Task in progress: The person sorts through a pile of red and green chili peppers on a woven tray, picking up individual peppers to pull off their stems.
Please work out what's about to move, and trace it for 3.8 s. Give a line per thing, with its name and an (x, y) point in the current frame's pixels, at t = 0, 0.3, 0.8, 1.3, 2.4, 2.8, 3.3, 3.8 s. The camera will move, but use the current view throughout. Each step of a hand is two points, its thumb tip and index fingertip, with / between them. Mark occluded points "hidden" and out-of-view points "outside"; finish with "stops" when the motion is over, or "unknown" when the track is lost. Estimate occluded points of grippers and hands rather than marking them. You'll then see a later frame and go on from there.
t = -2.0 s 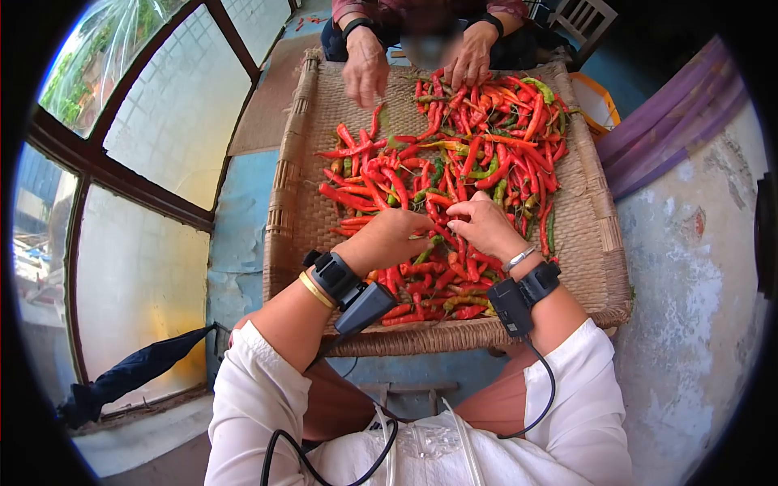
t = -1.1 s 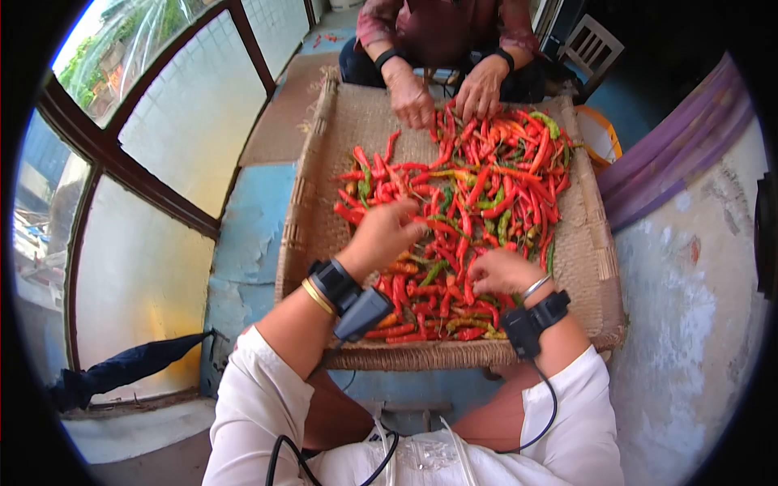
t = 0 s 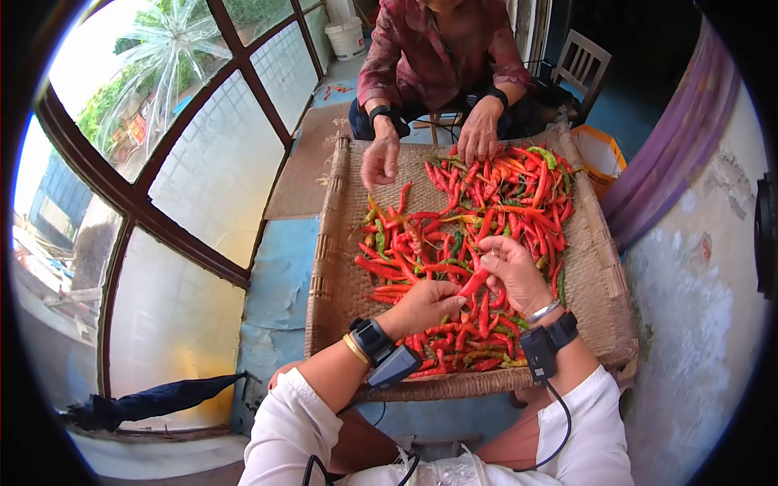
thick red chili pepper: (474, 283) (449, 253) (442, 252) stops
green chili pepper: hidden hidden hidden hidden (461, 256) (465, 266) (385, 232) (385, 232)
left hand: (464, 303)/(460, 310) (443, 273)/(448, 275) (448, 283)/(452, 279) (455, 295)/(456, 288) (464, 294)/(462, 287) (459, 294)/(462, 291) (451, 282)/(454, 274) (454, 293)/(456, 269)
right hand: (489, 251)/(487, 246) (501, 246)/(502, 241) (506, 290)/(508, 278) (498, 297)/(504, 281) (465, 285)/(463, 278) (486, 253)/(485, 248) (475, 294)/(470, 282) (477, 275)/(477, 289)

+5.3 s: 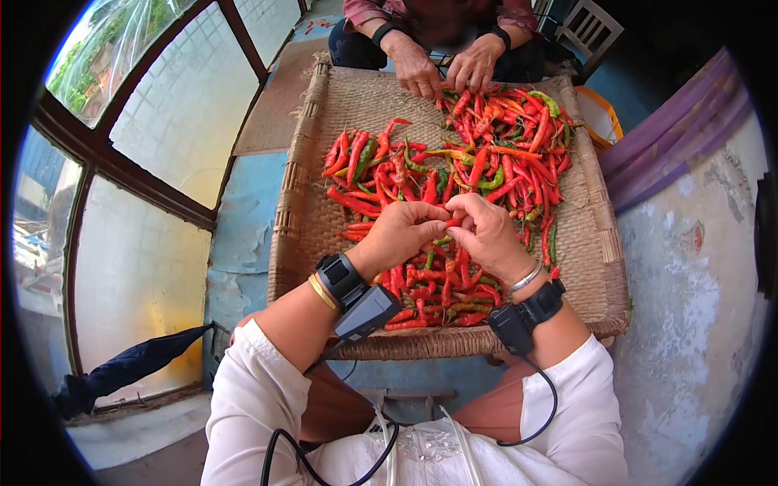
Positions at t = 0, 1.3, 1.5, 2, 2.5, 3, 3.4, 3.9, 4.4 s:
orange-red chili pepper: hidden (447, 218) (446, 220) (452, 206) (430, 208) (442, 244) hidden hidden hidden
left hand: (443, 223)/(446, 222) (431, 213)/(438, 206) (428, 206)/(437, 197) (400, 216)/(397, 209) (409, 254)/(403, 230) (434, 252)/(436, 235) (385, 237)/(375, 227) (401, 249)/(375, 238) (431, 231)/(429, 223)
right hand: (451, 230)/(452, 214) (461, 221)/(465, 207) (454, 221)/(448, 208) (458, 221)/(462, 213) (449, 228)/(445, 221) (451, 227)/(448, 218) (470, 210)/(475, 180) (451, 226)/(446, 215) (450, 225)/(443, 202)

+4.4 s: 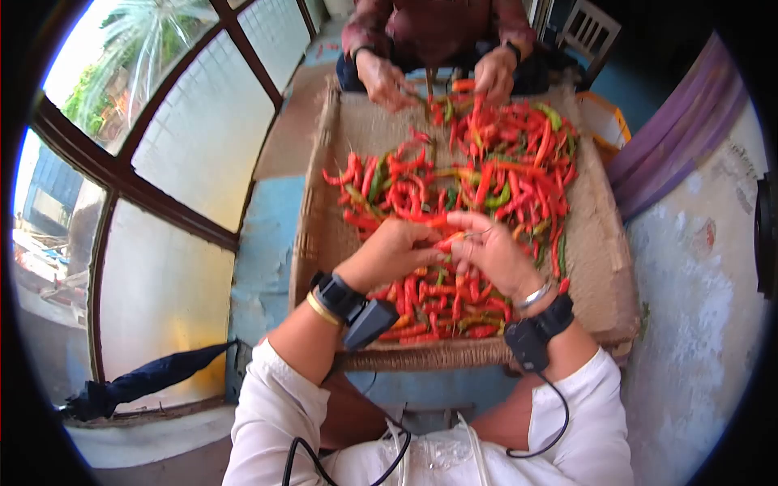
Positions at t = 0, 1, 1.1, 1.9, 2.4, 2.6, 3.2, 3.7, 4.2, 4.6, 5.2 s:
long orange-red chili pepper: (435, 224) (444, 223) (444, 223) (444, 223) (445, 227) (454, 226) (454, 226) hidden hidden hidden hidden
tapered orange-red chili pepper: hidden hidden hidden hidden hidden hidden hidden (449, 237) (405, 189) stops
curved orange-red chili pepper: hidden hidden hidden hidden hidden hidden hidden hidden (449, 222) (446, 249) (430, 225)
left hand: (437, 250)/(435, 243) (434, 279)/(434, 269) (447, 290)/(451, 278) (454, 281)/(453, 268) (412, 242)/(416, 233) (400, 227)/(402, 214) (442, 251)/(442, 247) (447, 249)/(450, 238) (404, 214)/(393, 190) (433, 250)/(432, 231) (404, 219)/(406, 214)
right hand: (453, 244)/(447, 222) (503, 246)/(491, 236) (504, 240)/(492, 234) (453, 267)/(451, 254) (495, 241)/(490, 233) (511, 226)/(509, 223) (484, 244)/(486, 232) (478, 238)/(466, 248) (468, 239)/(468, 212) (463, 262)/(461, 252) (466, 242)/(461, 232)

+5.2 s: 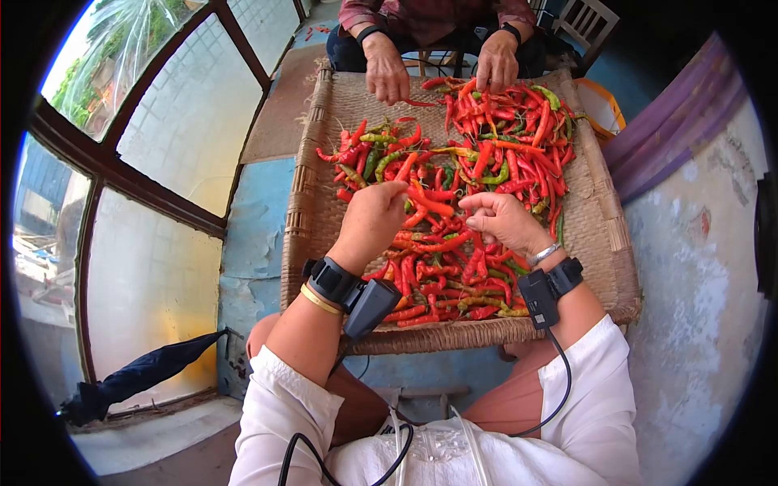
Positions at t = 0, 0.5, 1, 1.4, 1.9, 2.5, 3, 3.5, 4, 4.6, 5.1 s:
curved orange-red chili pepper: (429, 203) (381, 185) (381, 185) (381, 185) (381, 185) (381, 185) hidden hidden hidden hidden hidden
light green chili pepper: hidden hidden hidden hidden hidden hidden hidden hidden (434, 191) (422, 178) (422, 178)
long crimson chili pepper: hidden hidden hidden hidden hidden hidden hidden hidden hidden (516, 181) (462, 196)
long red chili pepper: hidden hidden hidden hidden hidden hidden hidden hidden hidden (531, 174) (479, 187)
left hand: (404, 195)/(405, 190) (422, 207)/(417, 194) (444, 250)/(446, 229) (417, 213)/(408, 214) (410, 212)/(407, 190) (421, 230)/(414, 222) (421, 209)/(414, 189) (440, 224)/(437, 196) (432, 221)/(427, 216) (441, 226)/(441, 211) (454, 236)/(454, 231)
right hand: (468, 219)/(462, 210) (466, 268)/(467, 252) (467, 236)/(459, 232) (475, 191)/(466, 182) (445, 207)/(446, 202) (509, 167)/(499, 164) (500, 191)/(493, 166) (477, 188)/(479, 186) (553, 161)/(551, 156) (531, 183)/(533, 185) (479, 195)/(470, 193)

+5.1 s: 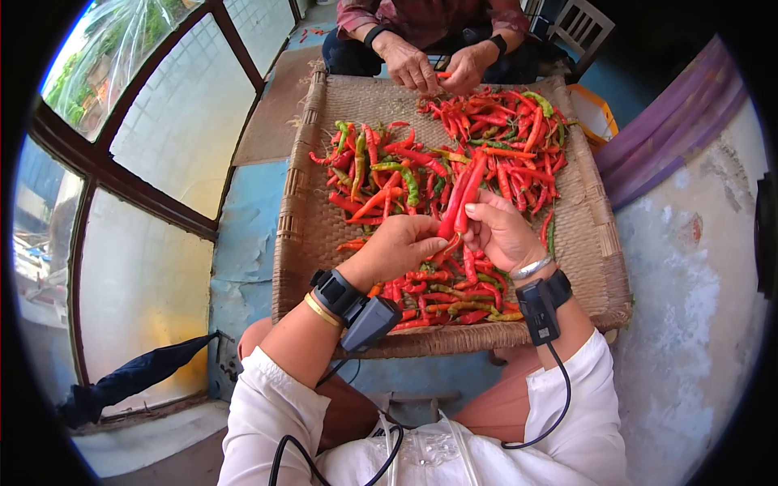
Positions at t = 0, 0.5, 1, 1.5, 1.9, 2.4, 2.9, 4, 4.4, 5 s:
long crimson chili pepper: (453, 203) (421, 170) (412, 152) (412, 152) (412, 152) (412, 152) (412, 152) (412, 152) (412, 152) hidden
long red chili pepper: (470, 194) (490, 199) (452, 223) hidden hidden hidden hidden hidden hidden hidden
thin yellow-green chili pepper: hidden hidden hidden hidden hidden hidden hidden (456, 157) (456, 157) (462, 215)
plump red chili pepper: (476, 167) (476, 167) (476, 167) (476, 167) (476, 167) (476, 167) (476, 167) (476, 167) (471, 189) (460, 230)
left hand: (444, 243)/(445, 238) (418, 204)/(415, 186) (435, 243)/(432, 244) (434, 226)/(431, 216) (417, 198)/(407, 183) (425, 219)/(426, 226) (433, 236)/(434, 227) (426, 220)/(422, 207) (427, 221)/(427, 212) (447, 242)/(444, 214)
right hand: (470, 203)/(461, 201) (483, 197)/(478, 204) (467, 200)/(458, 207) (451, 264)/(448, 252) (443, 232)/(443, 234) (469, 204)/(468, 207) (464, 268)/(462, 261) (481, 205)/(477, 187) (476, 193)/(463, 181) (488, 212)/(476, 207)

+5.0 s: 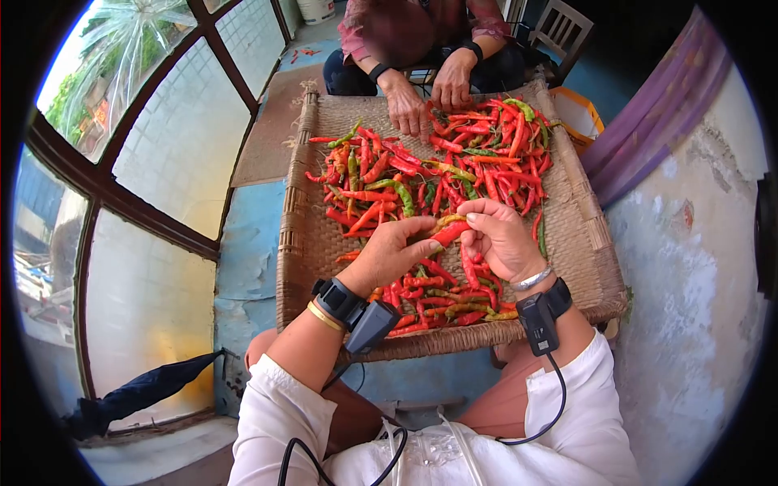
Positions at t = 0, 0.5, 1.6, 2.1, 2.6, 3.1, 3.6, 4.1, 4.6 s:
thin yellow-green chili pepper: (450, 220) (438, 203) hidden hidden hidden hidden hidden hidden hidden
plump red chili pepper: (449, 234) (467, 234) (435, 215) (407, 168) stops
short red chili pepper: hidden hidden hidden hidden hidden hidden (464, 214) (438, 223) (414, 182)
left hand: (436, 246)/(433, 220) (410, 213)/(410, 216) (426, 241)/(421, 251) (431, 242)/(434, 238) (446, 271)/(454, 245) (395, 204)/(389, 179) (429, 240)/(427, 231) (431, 246)/(429, 255) (431, 239)/(430, 232)
right hand: (473, 215)/(461, 211) (481, 198)/(475, 197) (496, 191)/(489, 189) (487, 265)/(485, 251) (458, 261)/(450, 256) (482, 236)/(484, 224) (468, 225)/(464, 222) (461, 214)/(461, 226) (487, 225)/(479, 214)

